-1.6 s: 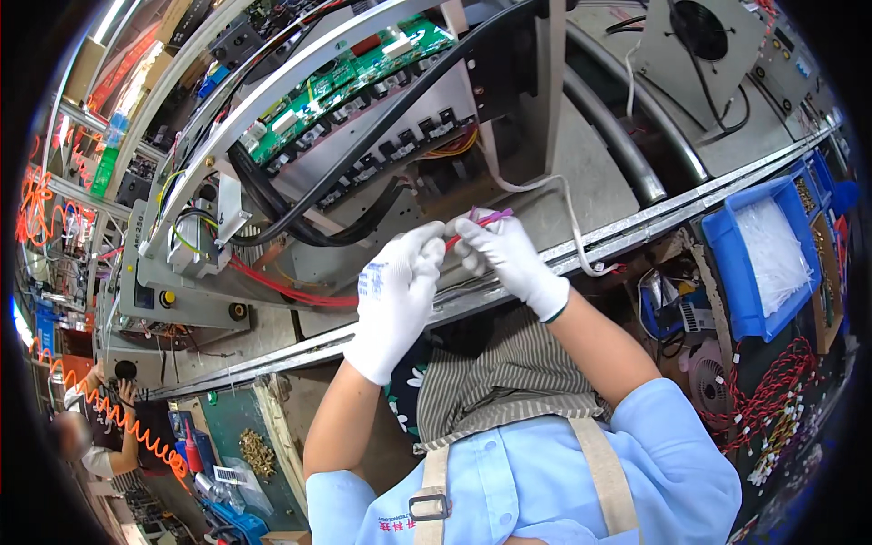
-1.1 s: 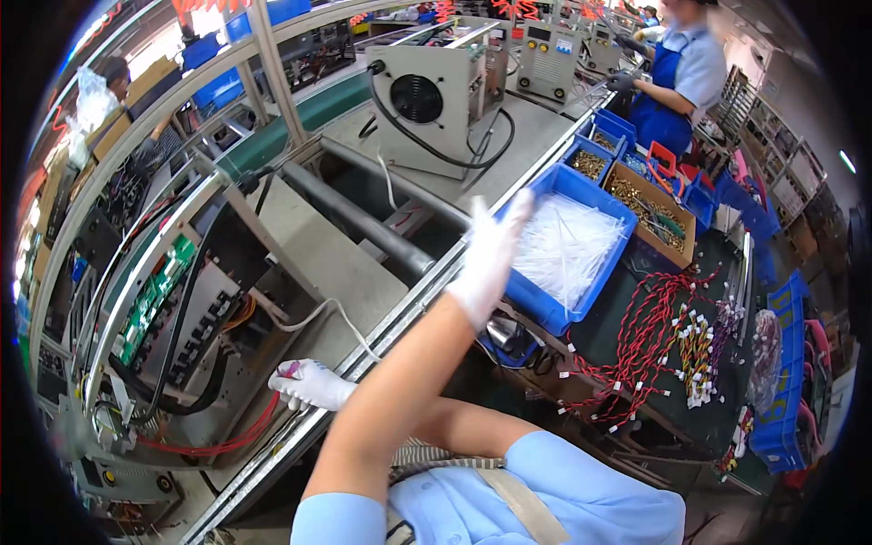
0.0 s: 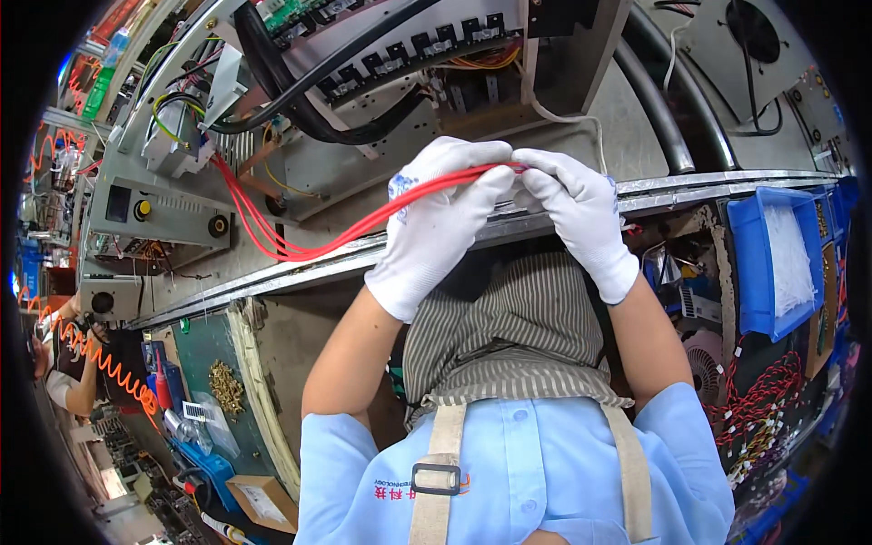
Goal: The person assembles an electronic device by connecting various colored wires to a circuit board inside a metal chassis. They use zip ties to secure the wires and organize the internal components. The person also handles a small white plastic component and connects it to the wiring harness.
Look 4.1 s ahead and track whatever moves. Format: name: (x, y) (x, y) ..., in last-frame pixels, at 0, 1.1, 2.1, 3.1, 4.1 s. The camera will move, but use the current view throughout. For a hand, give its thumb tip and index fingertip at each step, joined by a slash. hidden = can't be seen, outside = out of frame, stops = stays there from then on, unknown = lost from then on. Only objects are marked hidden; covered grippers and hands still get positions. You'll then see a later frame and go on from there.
bundle of red wires: (357, 229) (337, 213) (333, 183) stops
left hand: (498, 176)/(498, 153) (424, 80)/(417, 79) (405, 61)/(394, 45) (417, 50)/(409, 53) (419, 54)/(411, 54)
right hand: (528, 172)/(516, 150) (582, 70)/(606, 42) (582, 51)/(590, 48) (579, 64)/(583, 60) (575, 67)/(575, 61)

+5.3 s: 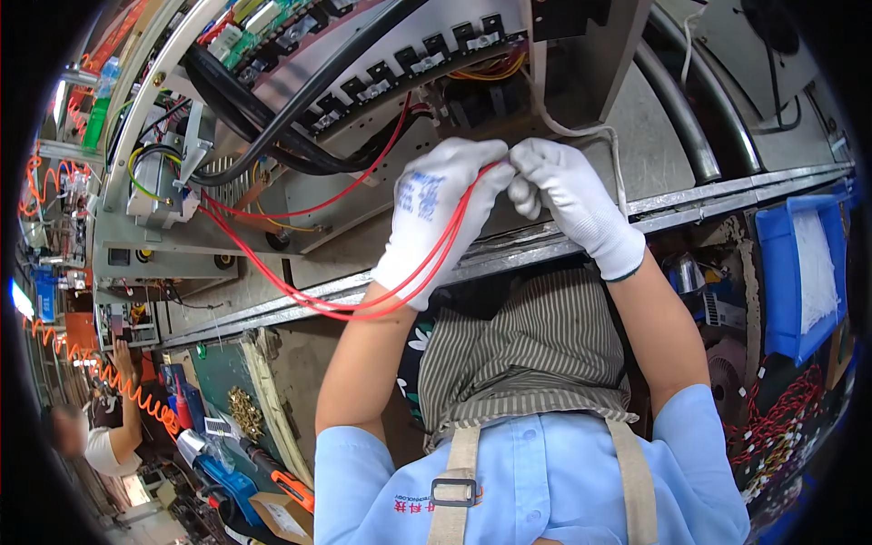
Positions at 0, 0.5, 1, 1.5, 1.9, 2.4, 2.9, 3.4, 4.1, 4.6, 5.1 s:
bundle of red wires: (361, 311) (353, 248) (329, 224) (328, 213) (331, 226) (316, 213) (286, 238) (292, 212) (323, 216) (322, 212) (322, 202)
left hand: (502, 171)/(498, 154) (426, 109)/(418, 94) (411, 75)/(398, 59) (412, 74)/(400, 54) (415, 72)/(401, 50) (418, 61)/(404, 40) (423, 118)/(420, 112) (452, 138)/(456, 134) (411, 79)/(405, 66) (420, 81)/(411, 64) (428, 80)/(419, 63)
right hand: (516, 145)/(508, 172) (535, 129)/(520, 138) (575, 104)/(597, 75) (576, 102)/(596, 74) (575, 104)/(595, 75) (579, 109)/(596, 72) (518, 181)/(507, 157) (487, 141)/(475, 168) (490, 151)/(471, 153) (486, 155)/(469, 154) (482, 161)/(464, 161)

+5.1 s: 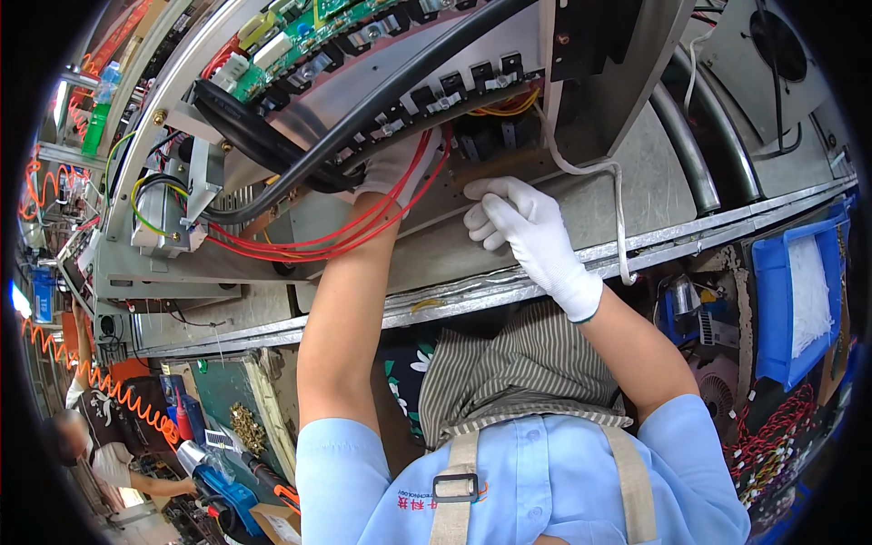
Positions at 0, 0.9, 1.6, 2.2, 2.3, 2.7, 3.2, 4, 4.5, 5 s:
white sleeved cable with red leads: (613, 166) (616, 187) (469, 485) (591, 161) (576, 132) (460, 105) (442, 37) hidden outside outside
left hand: (435, 106)/(426, 87) (521, 227)/(529, 189) outside (349, 136)/(334, 65) (339, 103)/(344, 38) outside outside unknown
right hand: (489, 197)/(471, 194) (612, 185)/(623, 155) (485, 433)/(453, 392) (608, 162)/(601, 180) (575, 121)/(565, 156) (489, 71)/(471, 113) (497, 38)/(459, 56) unknown

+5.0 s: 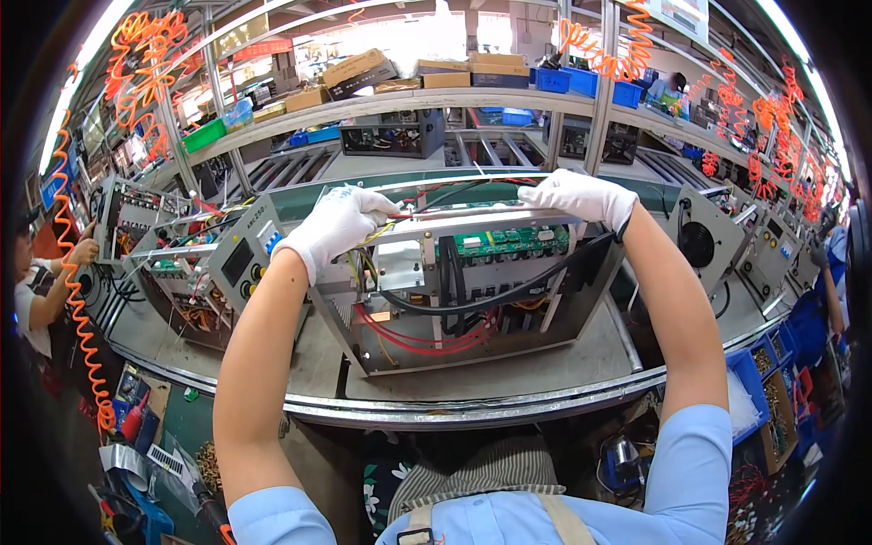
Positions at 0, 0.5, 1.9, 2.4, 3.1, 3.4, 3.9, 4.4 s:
white sleeved cable with red leads: (497, 210) (451, 195) (451, 216) (419, 218) stops
thick black power cable: (497, 300) (497, 300) (497, 300) (497, 300) (473, 302) (472, 267) (541, 304) (436, 294)
left hand: (371, 220)/(387, 213) (362, 135)/(367, 130) (375, 230)/(384, 221) (332, 241)/(318, 197) (365, 296)/(381, 306) (374, 256)/(399, 255) (534, 357)/(534, 318) (525, 269)/(521, 261)
right hand: (519, 203)/(536, 213) (494, 200)/(488, 191) (538, 239)/(550, 228) (509, 249)/(533, 243) (517, 251)/(537, 245) (522, 251)/(541, 246) (521, 238)/(540, 251) (529, 230)/(535, 250)

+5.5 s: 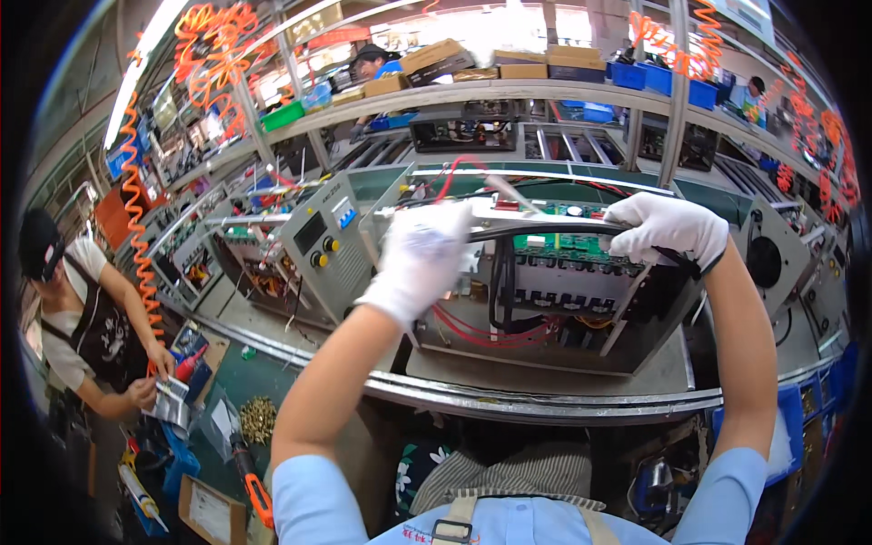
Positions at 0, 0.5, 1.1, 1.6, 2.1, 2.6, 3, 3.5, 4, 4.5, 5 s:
white sleeved cable with red leads: (514, 195) (465, 193) (512, 196) stops
thick black power cable: (552, 229) (564, 224) (532, 237) (566, 236) (592, 235) (581, 227) (604, 238) (538, 227) (536, 230) (587, 231) (537, 231)
bunch of white zip ties: hidden hidden hidden hidden hidden (781, 415) (824, 393) (579, 276) (565, 223) stops
left hand: (476, 240)/(482, 208) (548, 241)/(546, 210) (350, 259)/(341, 244) (528, 226)/(549, 233) (524, 219)/(531, 213) (530, 207)/(535, 205) (550, 216)/(567, 230) (574, 250)/(594, 245) (574, 237)/(593, 249) (569, 245)/(581, 249) (567, 239)/(586, 251)
right hand: (612, 251)/(620, 249) (592, 241)/(600, 247) (597, 230)/(612, 241) (577, 239)/(597, 250) (746, 293)/(742, 279) (780, 403)/(784, 407) unknown

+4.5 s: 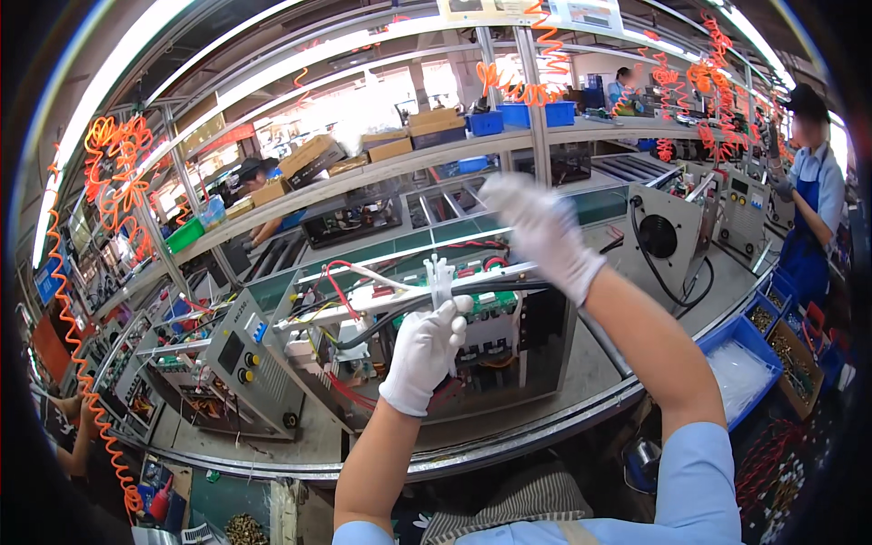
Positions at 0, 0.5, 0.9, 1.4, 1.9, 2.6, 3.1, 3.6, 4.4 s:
thick black power cable: (463, 289) (419, 304) (439, 298) (377, 329) (470, 287) (370, 334) (361, 341) (385, 330) (422, 312)
bunch of white zip ties: (440, 286) (439, 287) (468, 305) (433, 283) (430, 273) (435, 267) (447, 252) (445, 230) (455, 310)
single white zip tie: hidden (460, 273) (478, 282) (463, 279) (461, 274) (462, 276) (459, 275) (456, 285) hidden
left hand: (449, 307)/(463, 306) (446, 303)/(468, 307) (479, 308)/(484, 314) (463, 294)/(469, 283) (458, 287)/(464, 300) (465, 288)/(469, 299) (461, 276)/(456, 288) (462, 257)/(462, 259) (480, 317)/(483, 315)
right hand: (505, 209)/(490, 202) (475, 299)/(459, 282) (486, 301)/(460, 279) (482, 304)/(460, 283) (479, 306)/(448, 267) (481, 299)/(447, 263) (483, 298)/(442, 237) (484, 297)/(445, 237) (459, 292)/(479, 302)

